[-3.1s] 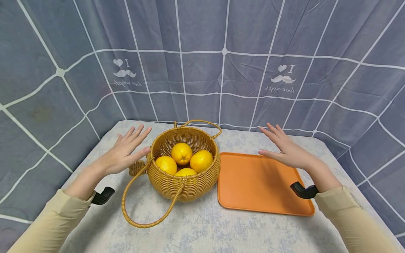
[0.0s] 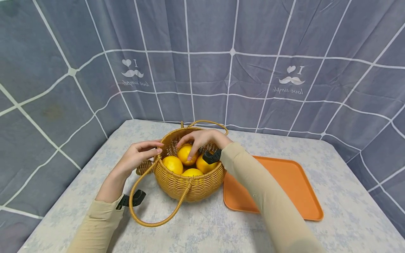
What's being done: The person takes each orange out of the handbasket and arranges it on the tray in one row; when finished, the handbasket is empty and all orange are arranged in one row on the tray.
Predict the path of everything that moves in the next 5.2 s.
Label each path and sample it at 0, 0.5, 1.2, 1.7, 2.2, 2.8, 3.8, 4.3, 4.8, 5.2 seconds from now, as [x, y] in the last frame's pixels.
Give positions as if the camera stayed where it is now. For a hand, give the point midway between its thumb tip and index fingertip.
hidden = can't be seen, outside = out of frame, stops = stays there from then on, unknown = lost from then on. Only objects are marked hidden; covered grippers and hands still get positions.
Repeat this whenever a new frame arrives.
yellow orange: [187, 155] [187, 157] [187, 156] [187, 155] [184, 151] [204, 124] [240, 159] [237, 167] [234, 169] [235, 170]
right hand: [180, 154] [181, 155] [181, 154] [180, 155] [178, 149] [200, 121] [239, 156] [235, 166] stops

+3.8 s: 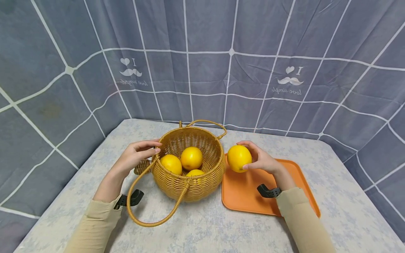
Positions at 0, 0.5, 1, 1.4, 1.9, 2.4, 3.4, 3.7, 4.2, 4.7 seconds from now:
yellow orange: [239, 159] [236, 167] [234, 170] [235, 171] [235, 173] [231, 178] stops
right hand: [238, 156] [234, 166] [232, 168] [232, 168] [232, 168] [235, 164] [210, 131] [187, 129] [175, 140] [175, 145]

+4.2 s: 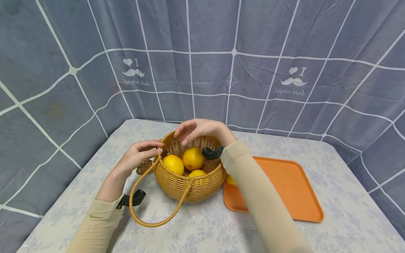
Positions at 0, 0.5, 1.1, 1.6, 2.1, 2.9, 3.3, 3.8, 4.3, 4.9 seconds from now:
yellow orange: [193, 159] [193, 159] [193, 159] [192, 161] [192, 162] [191, 161] [191, 160] [190, 159] [190, 157] [187, 143]
right hand: [177, 140] [177, 145] [179, 152] [181, 156] [183, 161] [184, 159] [184, 159] [183, 158] [182, 156] [180, 138]

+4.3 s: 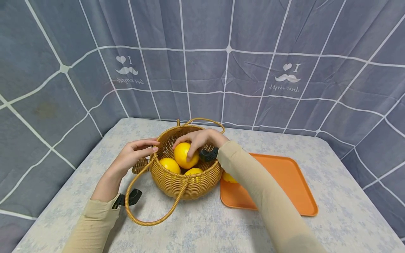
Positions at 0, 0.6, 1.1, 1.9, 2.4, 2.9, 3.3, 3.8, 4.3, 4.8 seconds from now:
yellow orange: [185, 155] [182, 140] [196, 127] [243, 139] [257, 158] [259, 167] [257, 170] [257, 172] stops
right hand: [178, 154] [175, 136] [191, 121] [241, 134] [256, 153] [258, 162] [255, 166] [255, 168] stops

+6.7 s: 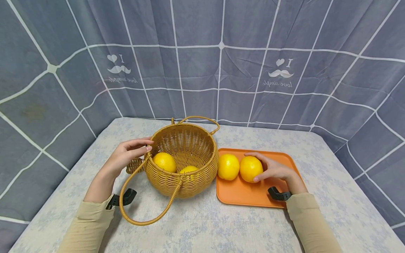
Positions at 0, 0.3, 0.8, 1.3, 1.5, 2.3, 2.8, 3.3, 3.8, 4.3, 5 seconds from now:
right hand: [247, 167] [247, 166] [247, 165] [247, 166] [247, 167] [247, 166] [251, 162] [244, 143] [202, 125] [168, 126] [160, 149]

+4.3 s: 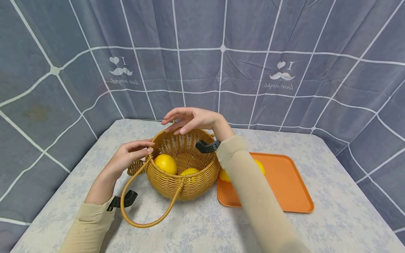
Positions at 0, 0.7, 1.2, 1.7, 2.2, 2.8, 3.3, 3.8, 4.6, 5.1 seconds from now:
yellow orange: [165, 164] [165, 164] [165, 164] [165, 164] [167, 164] [169, 165] [170, 164] [171, 164] [173, 163] [174, 162]
right hand: [169, 128] [162, 150] [160, 154] [161, 158] [162, 159] [165, 160] [165, 160] [166, 158] [168, 160] [169, 161]

